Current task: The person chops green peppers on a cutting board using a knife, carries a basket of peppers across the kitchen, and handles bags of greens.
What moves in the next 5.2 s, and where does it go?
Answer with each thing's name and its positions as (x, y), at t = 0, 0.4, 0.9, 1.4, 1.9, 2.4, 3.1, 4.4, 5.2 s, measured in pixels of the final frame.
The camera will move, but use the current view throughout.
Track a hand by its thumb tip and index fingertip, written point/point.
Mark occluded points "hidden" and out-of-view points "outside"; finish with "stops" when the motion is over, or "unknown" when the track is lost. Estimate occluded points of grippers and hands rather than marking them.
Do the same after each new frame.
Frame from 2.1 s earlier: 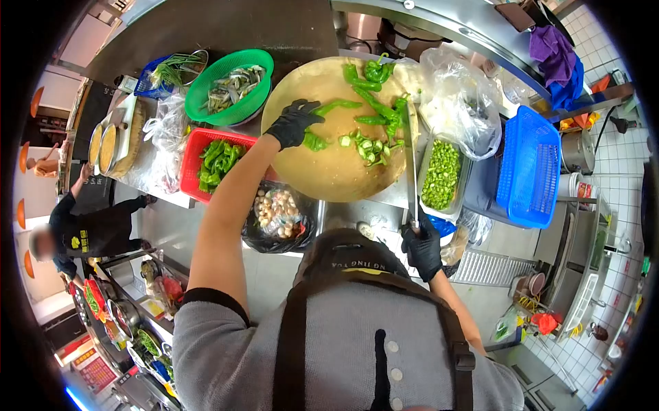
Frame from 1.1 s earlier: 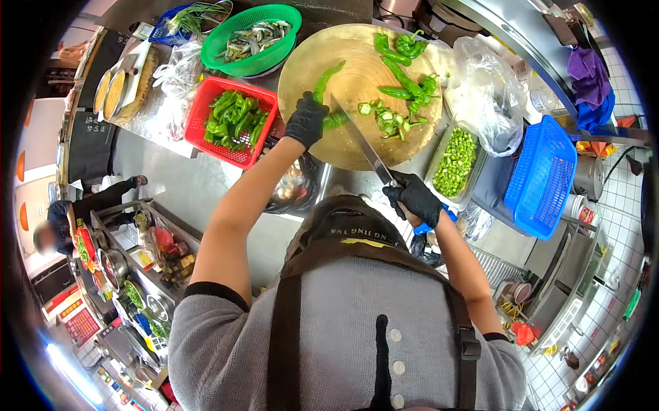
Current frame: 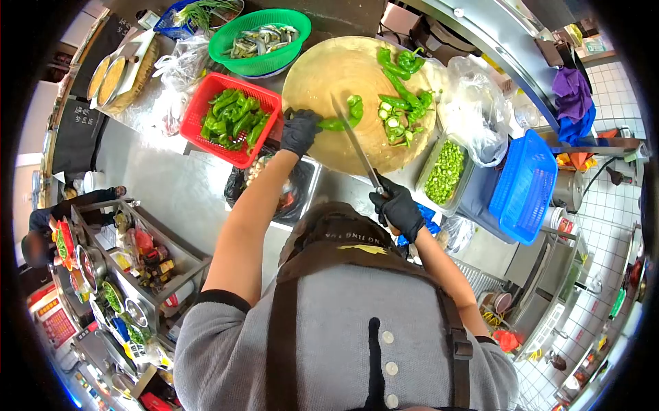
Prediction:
steel cleaver: (352, 139) (350, 136) (402, 128) (361, 122) (377, 93) (357, 118) (433, 121) (363, 125) (468, 162)
long slim green pepper: (327, 124) (329, 127) (343, 112) (257, 158) (241, 190) (255, 158) (349, 104) (327, 130) hidden
bent green pepper: (352, 113) (347, 111) (353, 110) (352, 126) (351, 141) (351, 141) (342, 94) hidden hidden
left hand: (319, 129)/(320, 120) (317, 132)/(320, 125) (345, 123)/(335, 104) (272, 168)/(258, 164) (256, 195)/(242, 192) (273, 163)/(263, 160) (340, 116)/(337, 106) (276, 158)/(266, 151) (391, 101)/(389, 87)
right hand: (370, 197)/(374, 173) (370, 188)/(372, 167) (404, 188)/(412, 158) (376, 175)/(376, 146) (381, 167)/(393, 137) (371, 167)/(375, 140) (416, 193)/(430, 171) (378, 195)/(386, 167) (434, 229)/(452, 212)

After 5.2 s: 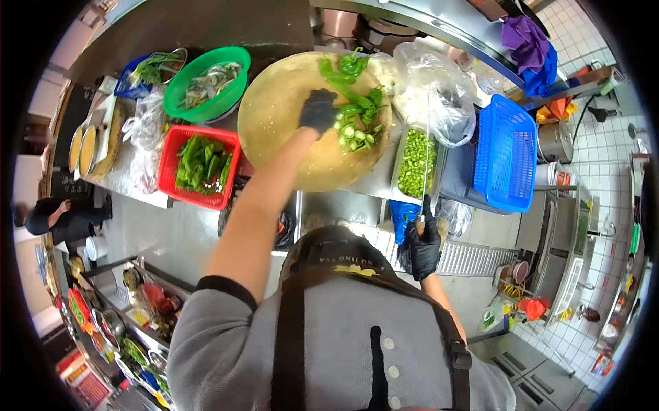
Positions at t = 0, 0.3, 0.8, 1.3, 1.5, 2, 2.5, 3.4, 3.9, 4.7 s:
steel cleaver: (427, 149) (409, 146) (345, 140) (363, 148) (362, 165) (367, 162) (350, 175) (351, 176) (349, 167) (319, 146)
long tapered green pepper: (353, 97) (345, 96) (288, 122) (284, 129) stops
thin green pepper: (351, 109) (353, 110) (298, 141) (322, 144) (322, 145) (335, 146) (323, 151) (325, 151) hidden hidden
left hand: (339, 110)/(334, 97) (336, 104)/(332, 97) (283, 143)/(287, 129) (310, 142)/(314, 128) (319, 152)/(316, 145) (322, 161)/(325, 137) (319, 159)/(316, 146) (315, 162)/(318, 150) (291, 157)/(293, 147) (282, 144)/(293, 130)
right hand: (408, 227)/(424, 205) (402, 224)/(409, 203) (364, 214)/(367, 192) (376, 222)/(380, 201) (380, 231)/(384, 206) (380, 229)/(384, 210) (372, 235)/(375, 211) (376, 225)/(377, 222) (379, 222)/(380, 215) (350, 195)/(349, 182)

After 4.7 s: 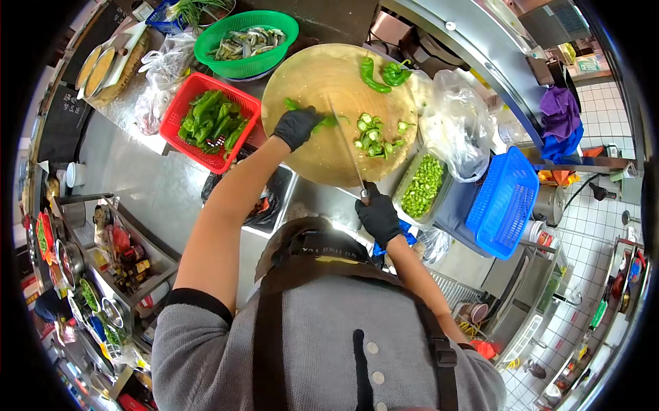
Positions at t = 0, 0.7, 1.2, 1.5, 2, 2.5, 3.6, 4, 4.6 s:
steel cleaver: (346, 142) (369, 133) (328, 127) (321, 127) (338, 103) (335, 125) (364, 174) (342, 158) (406, 171)
long tapered green pepper: (310, 115) (305, 102) (306, 105) (307, 105) (241, 157) (220, 201) (294, 162) (238, 204) (324, 110)
left hand: (305, 127)/(321, 116) (305, 115)/(316, 100) (294, 106)/(298, 95) (293, 112)/(295, 101) (248, 163)/(239, 151) (227, 204)/(216, 193) (290, 162)/(294, 151) (244, 205)/(236, 192) (324, 125)/(319, 111)
right hand: (362, 199)/(364, 186) (372, 194)/(374, 180) (340, 187)/(340, 171) (332, 183)/(331, 174) (349, 190)/(357, 153) (341, 183)/(347, 154) (367, 236)/(378, 228) (354, 215)/(358, 211) (386, 233)/(396, 228)

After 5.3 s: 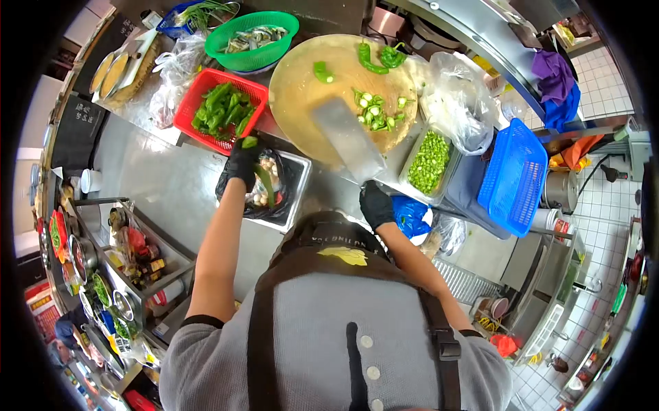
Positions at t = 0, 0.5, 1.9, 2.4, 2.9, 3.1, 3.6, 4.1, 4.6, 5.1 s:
steel cleaver: (348, 139) (408, 146) (325, 138) (326, 142) (349, 138) (391, 119) (373, 151) (374, 128) (423, 160) (403, 128)
long tapered green pepper: (322, 72) (323, 74) (318, 77) (318, 77) (318, 77) (318, 77) (318, 77) (318, 77) (320, 65) (270, 72)
thin green pepper: hidden hidden (317, 125) (293, 154) (274, 171) (339, 158) (328, 131) (338, 129) (340, 84) (290, 78)
left hand: (262, 143)/(257, 135) (317, 82)/(321, 73) (299, 141)/(295, 133) (284, 168)/(282, 159) (268, 182)/(266, 171) (328, 161)/(329, 151) (327, 134)/(321, 115) (316, 136)/(317, 120) (336, 94)/(343, 72) (270, 82)/(272, 65)
right hand: (364, 191)/(368, 185) (399, 210)/(407, 204) (344, 194)/(349, 197) (351, 198)/(358, 196) (370, 181)/(374, 178) (387, 185)/(397, 176) (385, 209)/(390, 201) (386, 191)/(393, 182) (409, 217)/(417, 214) (394, 186)/(401, 183)

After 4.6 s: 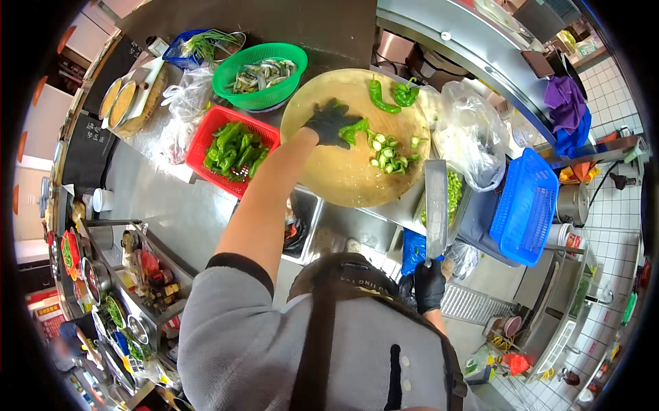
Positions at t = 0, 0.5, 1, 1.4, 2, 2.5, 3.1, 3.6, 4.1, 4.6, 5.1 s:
steel cleaver: (437, 208) (417, 177) (424, 172) (444, 181) (423, 154) (378, 149) (362, 155) (359, 152) (365, 157) (360, 155) (334, 159)
long tapered green pepper: (332, 111) (281, 121) hidden hidden hidden hidden hidden hidden hidden hidden hidden
thin green pepper: (353, 129) (302, 126) (324, 132) hidden hidden hidden hidden hidden hidden hidden hidden
curved green pepper: (380, 100) (380, 100) (380, 100) (380, 100) (385, 95) (344, 148) (346, 153) (349, 153) (339, 154) (329, 150) (331, 148)
left hand: (349, 139)/(355, 115) (281, 129)/(282, 112) (310, 136)/(323, 128) (346, 94)/(335, 85) (382, 99)/(366, 86) (337, 155)/(339, 145) (338, 155)/(337, 150) (340, 158)/(339, 149) (333, 158)/(329, 148) (323, 171)/(311, 152) (322, 159)/(315, 155)
right hand: (422, 265)/(430, 262) (408, 237)/(414, 233) (411, 231)/(417, 229) (426, 241)/(426, 240) (415, 224)/(416, 222) (388, 211)/(394, 205) (376, 209)/(379, 190) (373, 205)/(375, 191) (377, 203)/(379, 191) (377, 221)/(382, 193) (353, 213)/(353, 192)

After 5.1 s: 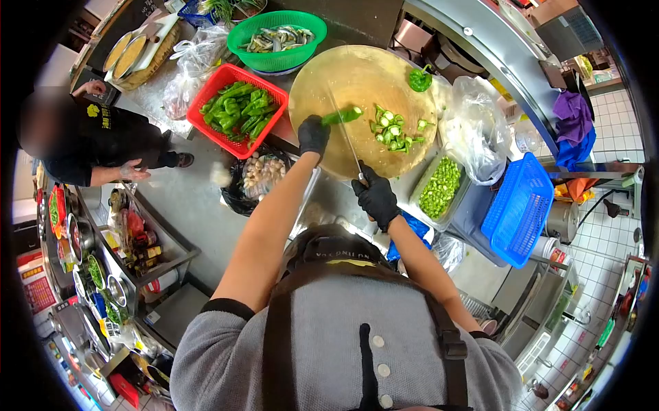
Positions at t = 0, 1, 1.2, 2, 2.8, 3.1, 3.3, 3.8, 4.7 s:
steel cleaver: (343, 125) (386, 138) (361, 154) (422, 165) (381, 157) (349, 150) (366, 137) (433, 160) (429, 136)
curved green pepper: (340, 116) (356, 143) (357, 146) (362, 157) (340, 131) (340, 131) (340, 131) hidden hidden
curled green pepper: (419, 79) (419, 79) (419, 79) (419, 79) (419, 79) (419, 79) (419, 79) (419, 79) (355, 107)
left hand: (329, 127)/(322, 122) (304, 150)/(307, 133) (239, 203)/(236, 191) (360, 151)/(363, 144) (334, 139)/(322, 111) (261, 144)/(254, 138) (287, 140)/(284, 131) (276, 100)/(274, 89) (351, 101)/(350, 98)
right hand: (355, 182)/(358, 161) (396, 209)/(401, 180) (382, 206)/(375, 181) (417, 237)/(424, 210) (392, 220)/(396, 190) (367, 203)/(364, 177) (380, 203)/(383, 174) (419, 230)/(432, 205) (413, 206)/(424, 183)

